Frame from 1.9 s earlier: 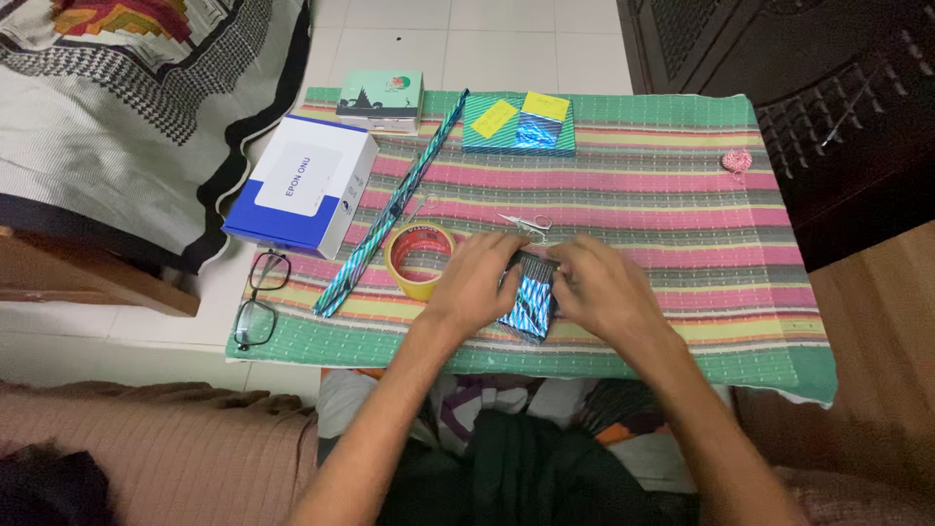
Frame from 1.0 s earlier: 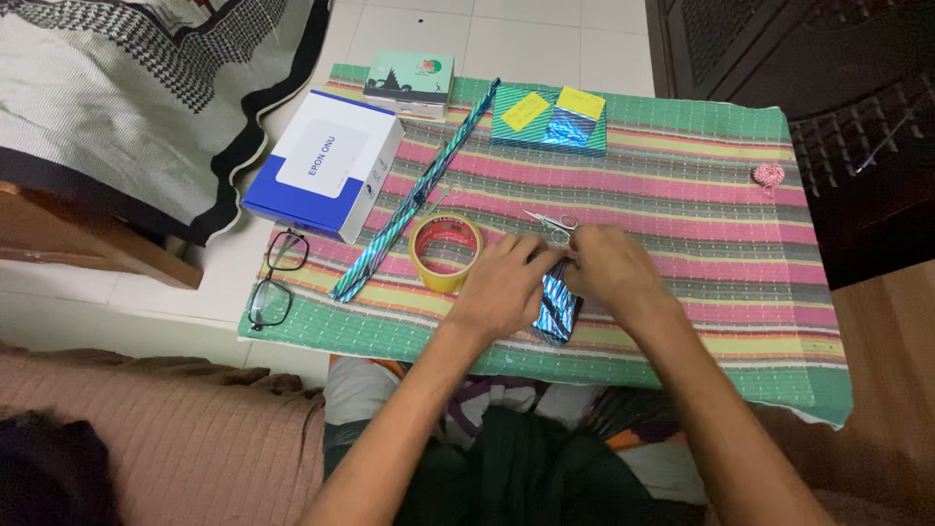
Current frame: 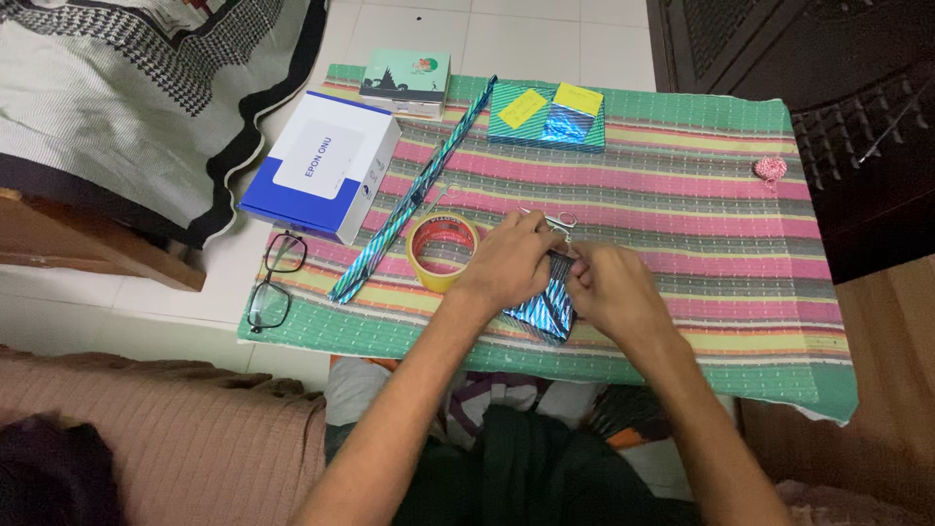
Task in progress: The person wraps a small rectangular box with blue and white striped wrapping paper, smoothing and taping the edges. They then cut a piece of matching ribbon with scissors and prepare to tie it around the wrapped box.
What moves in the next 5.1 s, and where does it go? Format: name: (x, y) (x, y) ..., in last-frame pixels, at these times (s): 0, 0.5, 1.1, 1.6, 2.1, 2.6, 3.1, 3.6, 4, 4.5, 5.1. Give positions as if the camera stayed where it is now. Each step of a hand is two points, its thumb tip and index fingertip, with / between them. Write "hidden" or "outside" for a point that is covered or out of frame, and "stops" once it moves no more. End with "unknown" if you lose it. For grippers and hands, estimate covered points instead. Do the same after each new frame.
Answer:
left hand: (541, 258)/(561, 245) (544, 238)/(553, 216) (521, 346)/(491, 281) (551, 354)/(491, 284) (560, 334)/(516, 241) (559, 315)/(547, 243) (554, 314)/(551, 245) (553, 318)/(552, 247) stops
right hand: (578, 276)/(572, 252) (607, 316)/(619, 285) (570, 356)/(589, 315) (569, 334)/(587, 243) (571, 342)/(591, 304) (582, 337)/(596, 321) (583, 299)/(579, 279) (577, 287)/(574, 274) (588, 328)/(585, 305) (581, 321)/(579, 309) (590, 307)/(586, 295)

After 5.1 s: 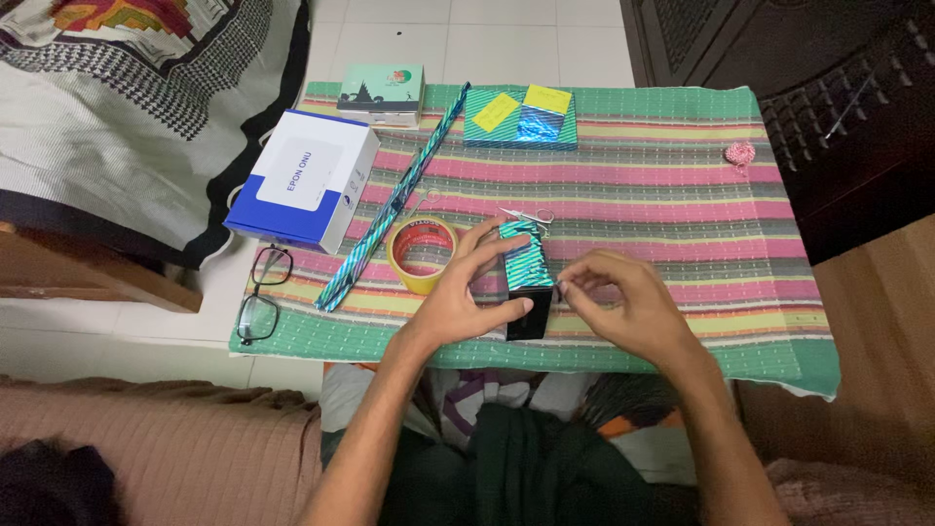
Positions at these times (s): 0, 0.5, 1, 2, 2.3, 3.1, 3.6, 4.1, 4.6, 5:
left hand: (527, 309)/(526, 240) (528, 307)/(526, 239) (527, 308)/(526, 239) (533, 300)/(528, 260) (540, 305)/(537, 267) (539, 311)/(537, 273) (536, 314)/(527, 284) (534, 310)/(524, 291) (529, 308)/(529, 299) (537, 311)/(532, 283)
right hand: (565, 293)/(561, 282) (562, 295)/(567, 280) (562, 291)/(559, 269) (560, 280)/(562, 264) (566, 275)/(565, 265) (548, 279)/(555, 273) (558, 273)/(554, 269) (558, 308)/(553, 278) (559, 310)/(550, 296) (552, 311)/(539, 282)

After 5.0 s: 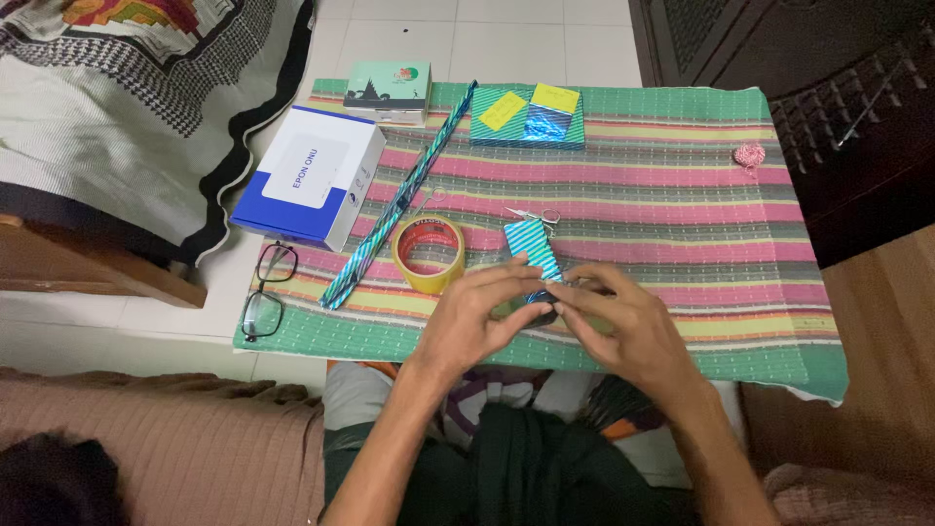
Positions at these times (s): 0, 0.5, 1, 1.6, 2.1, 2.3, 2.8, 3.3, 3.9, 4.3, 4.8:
left hand: (544, 312)/(539, 283) (541, 317)/(539, 292) (542, 319)/(537, 289) (541, 320)/(537, 284) (541, 319)/(534, 284) (541, 317)/(532, 284) (543, 317)/(541, 295) (537, 301)/(535, 285) (527, 305)/(533, 278) (548, 307)/(538, 284) (523, 309)/(529, 283)

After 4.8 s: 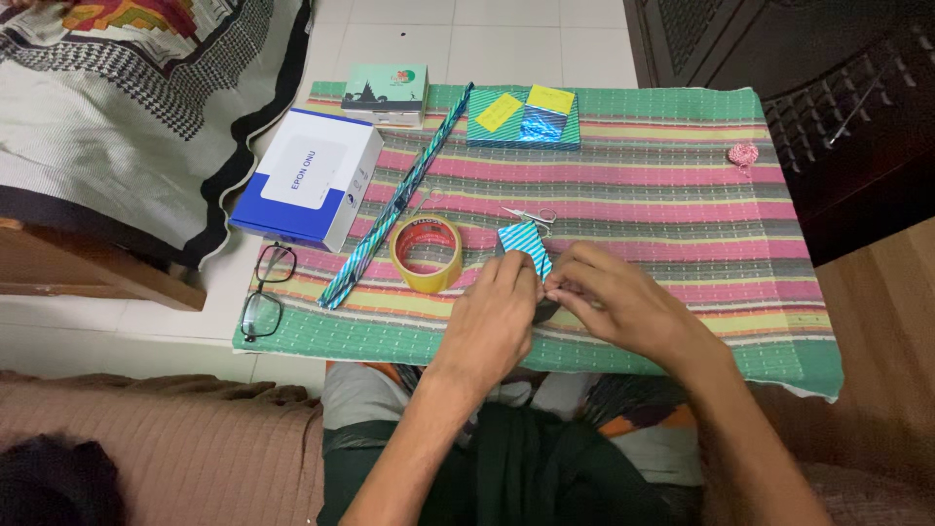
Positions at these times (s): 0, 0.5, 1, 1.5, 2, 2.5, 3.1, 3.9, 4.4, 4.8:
left hand: (522, 309)/(528, 283) (545, 303)/(534, 286) (521, 320)/(533, 284) (546, 308)/(535, 292) (526, 314)/(532, 291) (544, 316)/(538, 299) (535, 322)/(544, 302) (519, 335)/(559, 298) (528, 339)/(566, 297) (537, 325)/(513, 270)
right hand: (557, 303)/(554, 283) (557, 299)/(559, 282) (558, 304)/(554, 286) (556, 301)/(558, 281) (561, 314)/(559, 288) (563, 321)/(557, 291) (565, 313)/(567, 292) (569, 323)/(566, 301) (532, 335)/(563, 275) (530, 329)/(555, 282)

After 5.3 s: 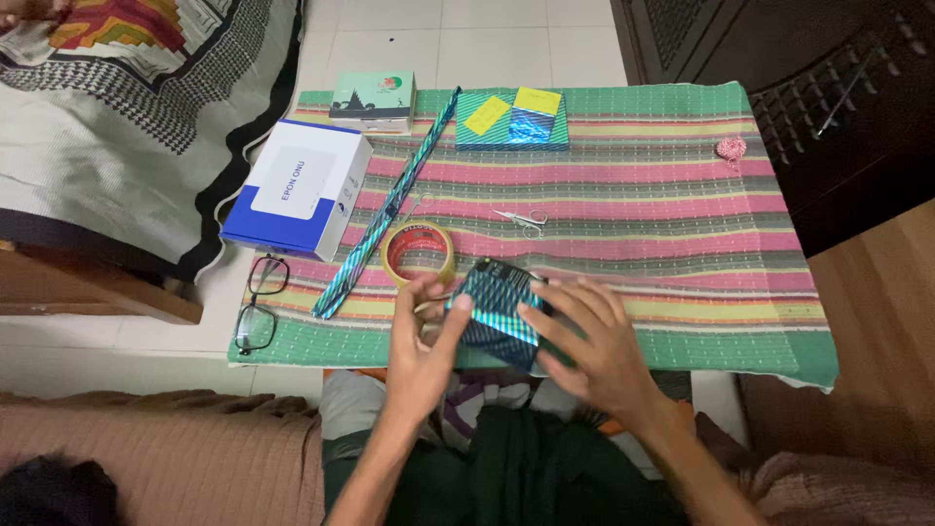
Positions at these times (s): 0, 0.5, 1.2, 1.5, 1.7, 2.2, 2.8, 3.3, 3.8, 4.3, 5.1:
small black box partly wrapped in blue striped paper: (500, 311) (525, 350) (516, 280) stops
left hand: (462, 308)/(440, 281) (449, 301)/(465, 289) (511, 294)/(473, 257) (516, 287)/(473, 251) (515, 289)/(471, 257) (517, 289)/(470, 255) (516, 287)/(474, 257) (517, 292)/(471, 260) (518, 296)/(463, 260) (519, 294)/(464, 257) (534, 274)/(523, 246)
right hand: (534, 356)/(521, 311) (571, 387)/(553, 363) (559, 306)/(567, 245) (547, 296)/(547, 263) (534, 284)/(536, 259) (540, 275)/(543, 259) (552, 271)/(547, 253) (551, 284)/(544, 265) (545, 276)/(546, 278) (551, 272)/(549, 271) (550, 269)/(547, 267)

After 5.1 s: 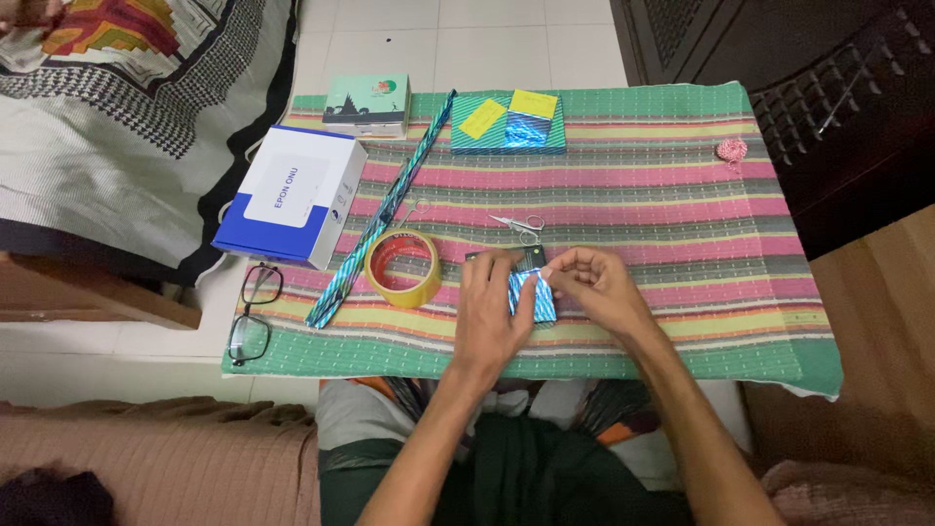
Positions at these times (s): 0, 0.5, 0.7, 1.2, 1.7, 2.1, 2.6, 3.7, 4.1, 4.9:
left hand: (531, 281)/(519, 253) (539, 275)/(536, 261) stops
right hand: (548, 275)/(545, 273) (555, 269)/(551, 269) (556, 256)/(549, 253) (512, 219)/(518, 242) (520, 241)/(516, 250) (521, 247)/(518, 254) (514, 239)/(517, 246) (546, 195)/(537, 209) (542, 260)/(513, 243) (521, 252)/(512, 249)

